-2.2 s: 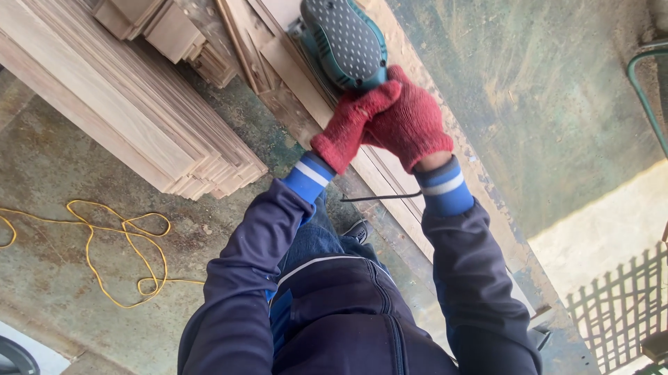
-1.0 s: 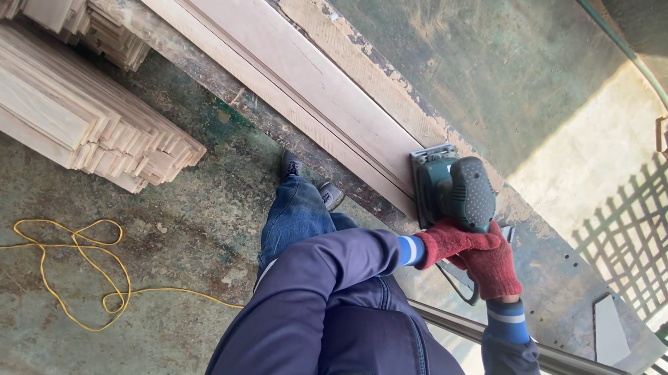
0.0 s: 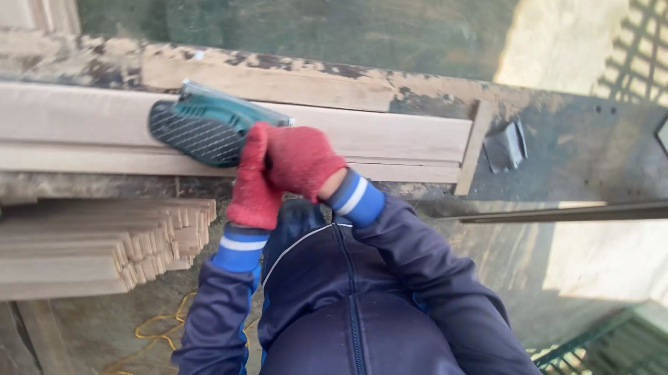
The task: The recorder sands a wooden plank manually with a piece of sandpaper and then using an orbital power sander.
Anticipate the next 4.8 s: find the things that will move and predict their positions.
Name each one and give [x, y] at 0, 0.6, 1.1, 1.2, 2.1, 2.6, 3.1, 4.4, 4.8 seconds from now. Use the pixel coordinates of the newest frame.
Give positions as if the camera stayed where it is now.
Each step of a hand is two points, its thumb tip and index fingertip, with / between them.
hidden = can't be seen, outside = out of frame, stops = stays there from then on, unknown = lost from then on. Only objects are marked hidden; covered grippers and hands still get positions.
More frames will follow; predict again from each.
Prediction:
teal orbital power sander: [214, 128] [365, 137] [471, 135] [479, 130] [357, 136] [415, 137] [499, 135] [463, 136] [484, 137]
left hand: [255, 124]/[271, 121] [433, 133]/[417, 141] [557, 144]/[511, 148] [558, 146]/[514, 150] [412, 129]/[402, 132] [475, 142]/[447, 147] [591, 159]/[530, 158] [542, 155]/[505, 150] [559, 157]/[526, 159]
right hand: [288, 159]/[308, 139] [408, 184]/[418, 166] [499, 170]/[508, 152] [504, 168]/[515, 150] [395, 168]/[398, 155] [445, 172]/[448, 161] [518, 185]/[533, 166] [485, 183]/[500, 161] [511, 181]/[523, 158]

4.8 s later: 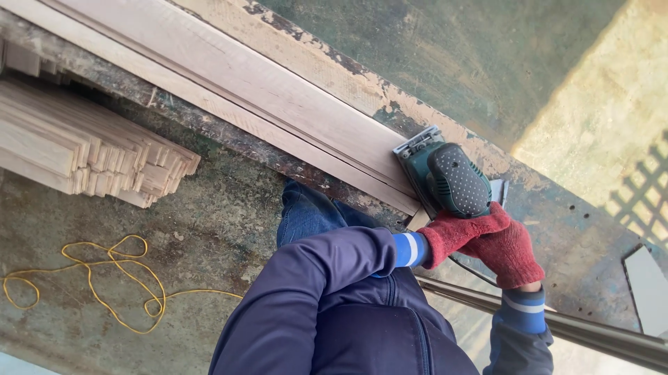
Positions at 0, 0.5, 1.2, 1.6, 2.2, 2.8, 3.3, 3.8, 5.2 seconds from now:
teal orbital power sander: [449, 178] [336, 118] outside [174, 29] [349, 124] [457, 178] [390, 156] [253, 93] [215, 60]
left hand: [505, 218]/[481, 218] [396, 130]/[391, 143] outside/[190, 4] [217, 21]/[242, 53] [410, 132]/[400, 146] [508, 219]/[483, 219] [453, 178]/[436, 182] [309, 92]/[312, 100] [258, 53]/[279, 71]
right hand: [457, 229]/[478, 214] [364, 159]/[379, 145] [173, 47]/[192, 23] [208, 72]/[237, 56] [370, 169]/[393, 154] [460, 225]/[484, 213] [416, 201]/[431, 184] [286, 135]/[298, 120] [249, 114]/[274, 93]

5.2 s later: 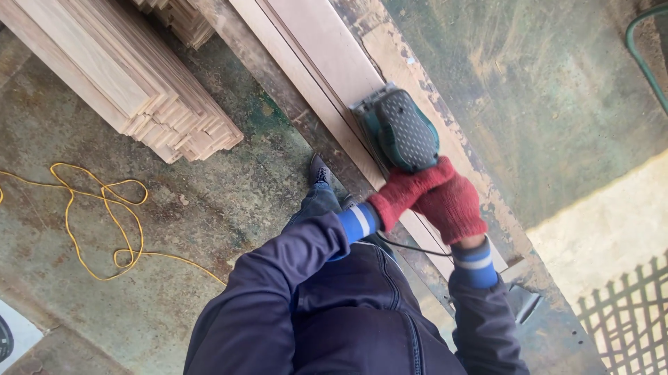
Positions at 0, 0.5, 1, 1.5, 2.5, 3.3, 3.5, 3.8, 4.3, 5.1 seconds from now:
teal orbital power sander: [400, 129] [472, 236] [452, 203] [365, 75] outside [448, 205] [473, 241] [513, 290] [509, 281] [415, 138]
left hand: [464, 160]/[440, 157] [524, 292]/[489, 276] [495, 260]/[489, 248] [412, 97]/[398, 110] outside [490, 256]/[473, 240] [517, 298]/[494, 276] [567, 366]/[527, 329] [561, 359]/[516, 318] [434, 166]/[429, 170]
right hand: [410, 187]/[434, 177] [466, 278]/[491, 272] [451, 260]/[480, 244] [379, 124]/[396, 115] outside [473, 253]/[473, 239] [490, 295]/[494, 285] [501, 328]/[514, 327] [494, 324]/[510, 321] [424, 192]/[431, 181]

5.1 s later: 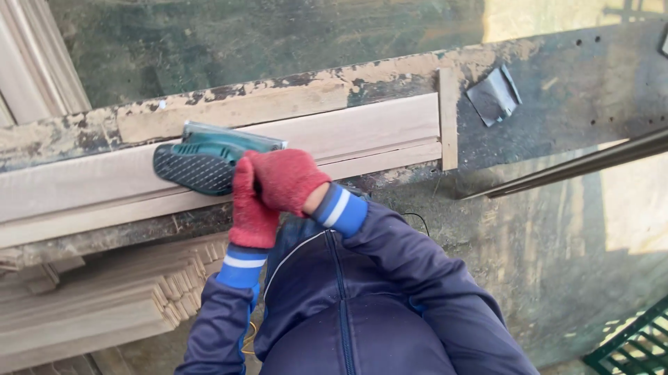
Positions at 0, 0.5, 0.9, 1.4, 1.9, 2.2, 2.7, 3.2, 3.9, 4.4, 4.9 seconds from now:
teal orbital power sander: [214, 159] [276, 145] [398, 124] [568, 116] [585, 95] [577, 98] [571, 105] stops
gray piece of sandpaper: [494, 96] [494, 96] [494, 96] [494, 96] [494, 96] [494, 96] [489, 96] [481, 119] [325, 133] [400, 130] [395, 120]
left hand: [243, 159]/[261, 151] [319, 142]/[330, 142] [476, 133]/[446, 131] [604, 199]/[592, 170] [392, 164]/[392, 160] [376, 171]/[378, 166] [353, 171]/[351, 163] [192, 168]/[175, 159] [157, 140]/[120, 111] stops
right hand: [261, 180]/[260, 165] [312, 169]/[326, 169] [447, 140]/[442, 154] [588, 170]/[588, 155] [602, 131]/[585, 128] [587, 127]/[590, 127] [493, 119]/[514, 94] [483, 137]/[481, 117] [304, 148]/[310, 122] [369, 136]/[391, 119] [364, 127]/[386, 109]

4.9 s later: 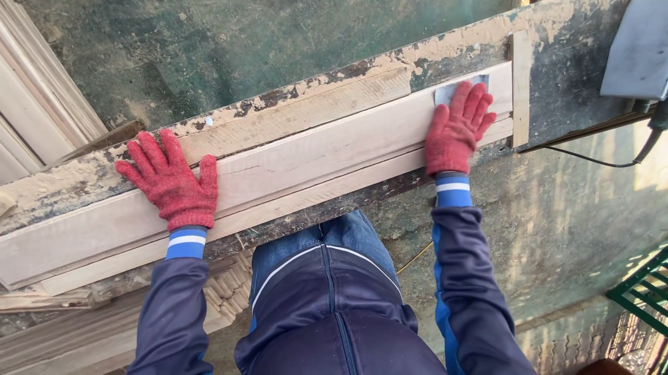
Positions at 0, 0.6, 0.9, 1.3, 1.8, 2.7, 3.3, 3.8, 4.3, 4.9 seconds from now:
gray piece of sandpaper: [460, 95] [407, 116] [355, 124] [298, 167] [383, 114] [428, 97] [481, 88] [374, 122] [254, 161] [210, 179]
left hand: [210, 156]/[164, 126] [210, 156]/[162, 127] [209, 155]/[162, 128] [213, 157]/[166, 127] [214, 157]/[172, 131] [214, 157]/[174, 132] [214, 159]/[170, 132] [210, 156]/[156, 135] [130, 180]/[74, 167] [71, 213]/[7, 201]
right hand: [431, 110]/[455, 84] [381, 144]/[396, 112] [352, 147]/[353, 117] [304, 181]/[300, 149] [384, 130]/[401, 99] [426, 108]/[439, 78] [458, 105]/[476, 78] [360, 146]/[361, 117] [244, 194]/[229, 168] [195, 209]/[172, 188]

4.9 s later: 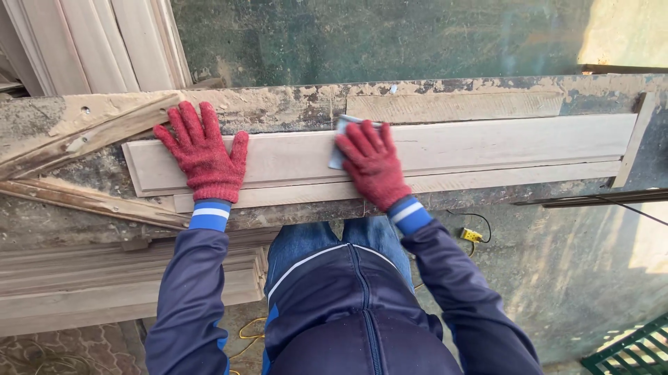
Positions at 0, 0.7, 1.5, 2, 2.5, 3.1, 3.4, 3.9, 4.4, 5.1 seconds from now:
gray piece of sandpaper: [353, 141] [484, 125] [436, 151] [443, 148] [578, 134] [554, 144] [626, 141] [636, 139] [614, 121] [475, 144]
left hand: [244, 133]/[205, 102] [247, 131]/[211, 99] [342, 117]/[316, 88] [339, 116]/[314, 89] [343, 121]/[327, 91] [347, 121]/[333, 93] [348, 120]/[337, 93] [348, 121]/[334, 93] [346, 119]/[325, 90] [152, 181]/[115, 171]
right hand: [347, 161]/[343, 135] [464, 143]/[471, 115] [429, 171]/[434, 141] [433, 172]/[432, 145] [551, 153]/[555, 131] [540, 161]/[544, 140] [596, 157]/[612, 135] [610, 152]/[633, 126] [590, 133]/[612, 109] [464, 162]/[465, 137]

